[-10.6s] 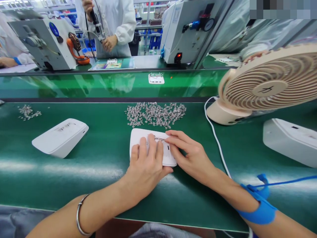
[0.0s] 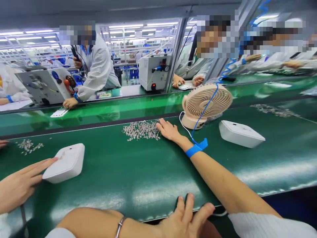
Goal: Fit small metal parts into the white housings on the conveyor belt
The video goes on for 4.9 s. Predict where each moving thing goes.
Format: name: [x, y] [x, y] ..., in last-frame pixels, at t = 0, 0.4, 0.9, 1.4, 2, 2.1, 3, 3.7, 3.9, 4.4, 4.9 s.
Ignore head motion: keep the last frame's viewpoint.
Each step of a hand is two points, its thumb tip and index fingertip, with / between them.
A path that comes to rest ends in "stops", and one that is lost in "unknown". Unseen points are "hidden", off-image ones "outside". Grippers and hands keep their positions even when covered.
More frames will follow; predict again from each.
white plastic housing: [240, 134] [240, 134] [243, 133] [176, 174] [161, 172] [161, 172] [161, 172] [157, 160] [154, 168] [154, 152] [151, 148]
left hand: outside/[209, 214] [199, 225]/[205, 211] [195, 230]/[202, 214] [214, 236]/[221, 210] [208, 229]/[214, 209] [210, 231]/[216, 212] [206, 232]/[206, 195] [161, 158]/[174, 155] [155, 150]/[147, 147] [158, 176]/[159, 146] [159, 161]/[151, 145]
right hand: [156, 124]/[157, 122] [161, 126]/[161, 125] [222, 131]/[243, 127] [191, 192]/[179, 168] [141, 140]/[137, 141] [140, 140]/[139, 143] [171, 131]/[171, 132] [173, 128]/[172, 128] [172, 130]/[172, 129] [165, 139]/[165, 140] [159, 141]/[157, 144]

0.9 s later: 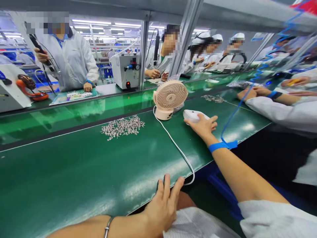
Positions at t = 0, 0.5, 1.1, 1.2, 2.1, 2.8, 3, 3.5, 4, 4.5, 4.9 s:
white plastic housing: [197, 118] [153, 162] [141, 163] [141, 163] [141, 163] [136, 153] [135, 162] [133, 147] [131, 144] stops
left hand: [175, 205]/[179, 190] [188, 204]/[189, 181] [183, 200]/[185, 182] [184, 201]/[186, 184] [182, 204]/[178, 173] [140, 152]/[151, 146] [134, 145]/[127, 144] [140, 169]/[138, 141] [139, 155]/[131, 142] [142, 156]/[132, 142] [142, 156]/[135, 139]
right hand: [185, 119]/[197, 114] [167, 174]/[156, 157] [121, 139]/[118, 141] [120, 139]/[120, 142] [147, 125]/[147, 126] [147, 122]/[147, 122] [146, 124]/[147, 123] [141, 133]/[142, 134] [137, 137]/[136, 139] stops

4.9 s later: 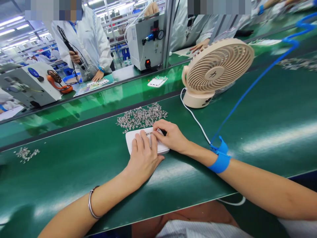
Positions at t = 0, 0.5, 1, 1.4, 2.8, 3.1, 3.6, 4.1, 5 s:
white plastic housing: [147, 141] [147, 141] [145, 142] [146, 142] [75, 151] stops
white plastic housing: hidden [250, 102] [250, 102] [250, 102] [243, 126] [181, 156] [179, 172] [176, 174] [178, 163]
left hand: [160, 154]/[152, 134] [161, 154]/[151, 134] [161, 153]/[151, 134] [161, 153]/[150, 135] [168, 165]/[174, 150] [182, 178]/[188, 160] [194, 191]/[186, 164] [194, 190]/[185, 163] [177, 167]/[170, 150]
right hand: [155, 130]/[155, 134] [159, 131]/[153, 134] [159, 136]/[150, 136] [154, 133]/[149, 128] [225, 135]/[247, 119] [190, 164]/[189, 142] [157, 125]/[156, 124] [143, 119]/[142, 121] [175, 112]/[176, 108]

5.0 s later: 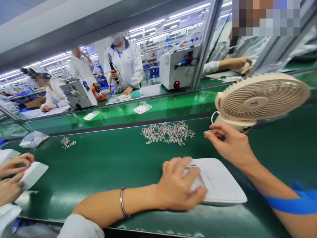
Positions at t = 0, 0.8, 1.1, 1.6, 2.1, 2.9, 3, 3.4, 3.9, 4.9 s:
white plastic housing: [208, 181] [179, 158] [176, 157] [175, 157] [174, 157] [174, 157] [173, 158] [174, 158] [138, 158] [107, 142]
left hand: [204, 189]/[197, 169] [197, 186]/[193, 169] [193, 177]/[183, 161] [194, 178]/[183, 160] [194, 178]/[183, 161] [195, 178]/[184, 160] [194, 178]/[184, 161] [195, 177]/[184, 162] [154, 154]/[154, 149] [170, 154]/[168, 147]
right hand: [207, 132]/[208, 128] [197, 139]/[195, 141] [186, 150]/[184, 154] [183, 151]/[182, 154] [184, 150]/[183, 153] [190, 157]/[180, 158] [189, 156]/[181, 156] [184, 154]/[182, 151] [188, 141]/[188, 144] [180, 138]/[179, 142]

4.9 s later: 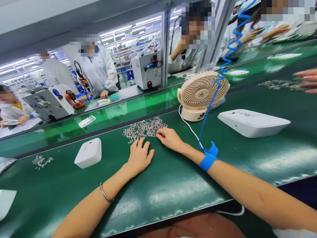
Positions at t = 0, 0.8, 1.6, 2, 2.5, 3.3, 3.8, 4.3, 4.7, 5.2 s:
white plastic housing: [253, 123] [253, 123] [253, 123] [248, 118] [247, 125] [149, 151] [151, 167] [154, 165] stops
left hand: [151, 150]/[149, 144] [149, 147]/[150, 147] [149, 143]/[148, 139] [149, 144]/[147, 138] [149, 145]/[147, 139] [151, 144]/[154, 137] [147, 145]/[148, 147] [175, 183]/[167, 162] [183, 189]/[167, 160] [181, 187]/[165, 159]
right hand: [158, 133]/[158, 137] [154, 148]/[146, 149] [164, 131]/[163, 135] [228, 120]/[226, 122] [230, 126]/[227, 126] [165, 141]/[168, 143] [169, 154]/[167, 158] [169, 156]/[168, 162] stops

